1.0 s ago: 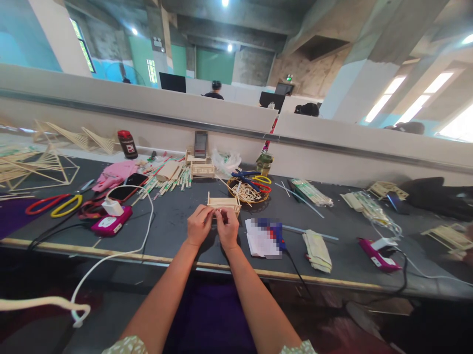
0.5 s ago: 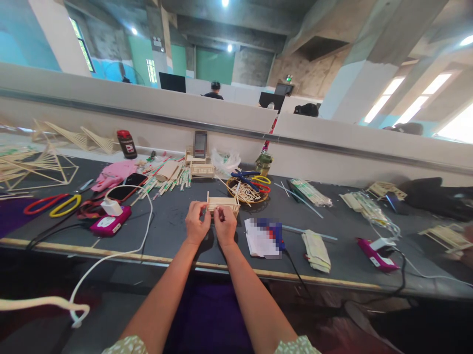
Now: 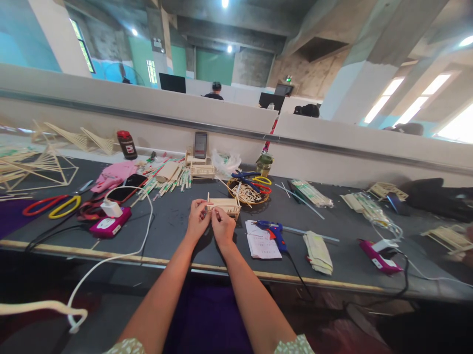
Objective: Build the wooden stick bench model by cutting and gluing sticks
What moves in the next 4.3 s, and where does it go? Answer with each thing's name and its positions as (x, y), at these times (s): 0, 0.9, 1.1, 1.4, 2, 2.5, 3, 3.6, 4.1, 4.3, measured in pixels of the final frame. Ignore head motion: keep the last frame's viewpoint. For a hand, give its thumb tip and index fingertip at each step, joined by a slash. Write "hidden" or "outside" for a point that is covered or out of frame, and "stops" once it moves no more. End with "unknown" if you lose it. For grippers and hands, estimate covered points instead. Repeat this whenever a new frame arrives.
short wooden stick piece: (208, 206) (209, 206) (209, 207) (209, 207) (217, 212) (214, 217) (214, 215) (214, 213) (213, 214) (209, 211)
left hand: (211, 211)/(213, 205) (212, 211)/(213, 206) (211, 212)/(213, 207) (212, 211)/(213, 207) (188, 202)/(198, 201) (183, 197)/(194, 199) (213, 218)/(213, 217) (213, 215)/(213, 216) (212, 217)/(214, 216) (208, 213)/(209, 212)

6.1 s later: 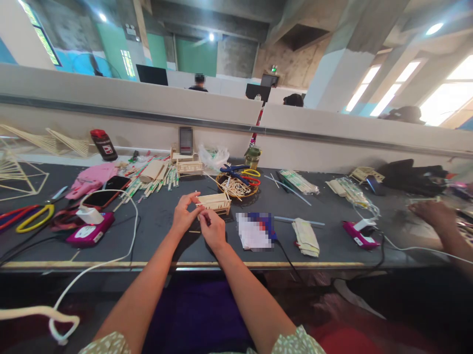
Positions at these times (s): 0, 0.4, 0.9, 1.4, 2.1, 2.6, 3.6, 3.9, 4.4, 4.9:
right hand: (202, 216)/(199, 218) (202, 216)/(199, 219) (202, 216)/(199, 218) (206, 214)/(203, 210) (205, 216)/(200, 206) (206, 216)/(201, 206) (210, 214)/(207, 207) stops

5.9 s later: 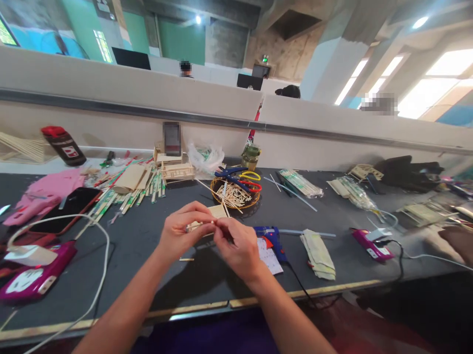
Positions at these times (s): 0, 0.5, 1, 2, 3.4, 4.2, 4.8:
short wooden stick piece: (214, 221) (176, 179) (183, 179) (206, 169) (217, 174) (197, 157) (191, 154)
left hand: (214, 227)/(217, 224) (178, 179)/(178, 176) (183, 177)/(184, 174) (204, 171)/(205, 168) (218, 174)/(218, 173) (202, 159)/(201, 156) (194, 156)/(191, 153)
right hand: (218, 228)/(212, 228) (253, 191)/(250, 193) (238, 196)/(242, 198) (238, 188)/(241, 190) (217, 174)/(220, 177) (236, 187)/(232, 184) (238, 195)/(233, 197)

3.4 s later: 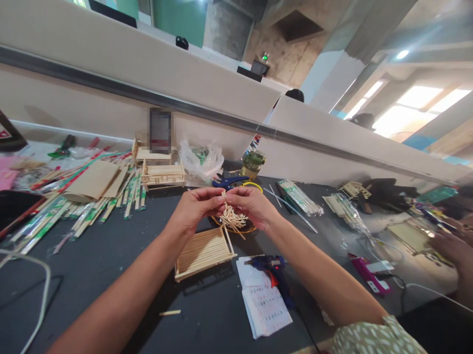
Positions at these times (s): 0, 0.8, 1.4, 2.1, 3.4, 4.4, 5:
short wooden stick piece: (223, 196) (201, 173) (192, 167) (196, 170) (187, 168) (178, 165) (182, 167)
white glue stick: (223, 204) (223, 204) (223, 204) (223, 204) (240, 185) stops
left hand: (228, 199)/(224, 192) (208, 178)/(205, 170) (197, 172)/(193, 166) (200, 173)/(196, 168) (190, 168)/(188, 160) (179, 165)/(176, 154) (184, 167)/(181, 158)
right hand: (225, 197)/(226, 198) (240, 207)/(235, 202) (240, 215)/(233, 217) (236, 215)/(232, 219) (248, 194)/(246, 192) (236, 193)/(231, 192) (237, 217)/(235, 222)

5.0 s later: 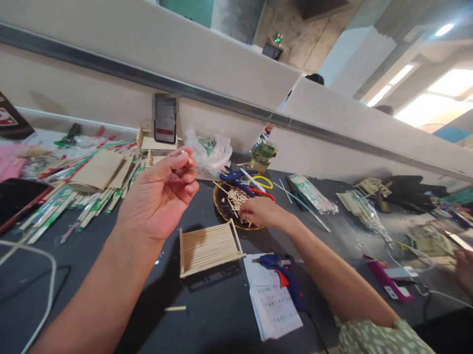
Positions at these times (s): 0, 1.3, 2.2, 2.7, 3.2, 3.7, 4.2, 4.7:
short wooden stick piece: (187, 157) (195, 165) (193, 163) stops
longer wooden stick: hidden hidden hidden hidden hidden (265, 206) (268, 207) (269, 218)
left hand: (189, 157)/(186, 147) (200, 171)/(197, 158) (197, 167)/(194, 159) (196, 167)/(194, 159) (195, 167)/(194, 158) (191, 164)/(189, 156) stops
right hand: (245, 213)/(242, 217) (235, 196)/(232, 198) (240, 205)/(238, 202) (241, 206)/(238, 197) (235, 207)/(235, 208) (252, 201)/(243, 197) (254, 205)/(246, 206) (254, 215)/(244, 213)

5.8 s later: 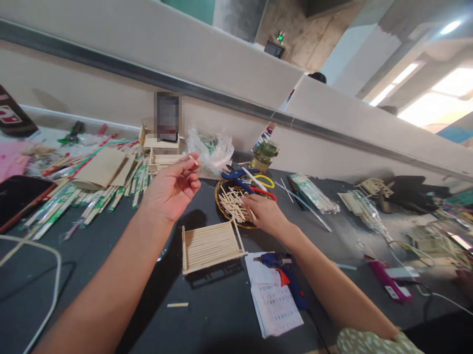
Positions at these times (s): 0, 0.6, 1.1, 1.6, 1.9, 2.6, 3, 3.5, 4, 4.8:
short wooden stick piece: (194, 159) (193, 158) (195, 161) (198, 161) (198, 161) (221, 182) (221, 183) (222, 183) (221, 177) (242, 204)
longer wooden stick: (251, 213) (248, 224) (248, 224) (248, 224) (248, 224) (248, 224) (248, 224) (248, 224) (248, 224) hidden
left hand: (197, 164)/(193, 153) (195, 163)/(193, 153) (198, 164)/(198, 156) (204, 163)/(202, 159) (204, 165)/(201, 160) (226, 184)/(223, 179) (226, 185)/(224, 179) (227, 185)/(225, 179) (225, 178)/(222, 176) (248, 213)/(243, 205)
right hand: (250, 208)/(242, 205) (252, 210)/(247, 211) (229, 190)/(230, 191) (233, 189)/(235, 191) (231, 193)/(232, 194) (221, 182)/(224, 187) (221, 182)/(224, 188) (222, 183)/(226, 188) (219, 185)/(220, 185) (254, 217)/(249, 205)

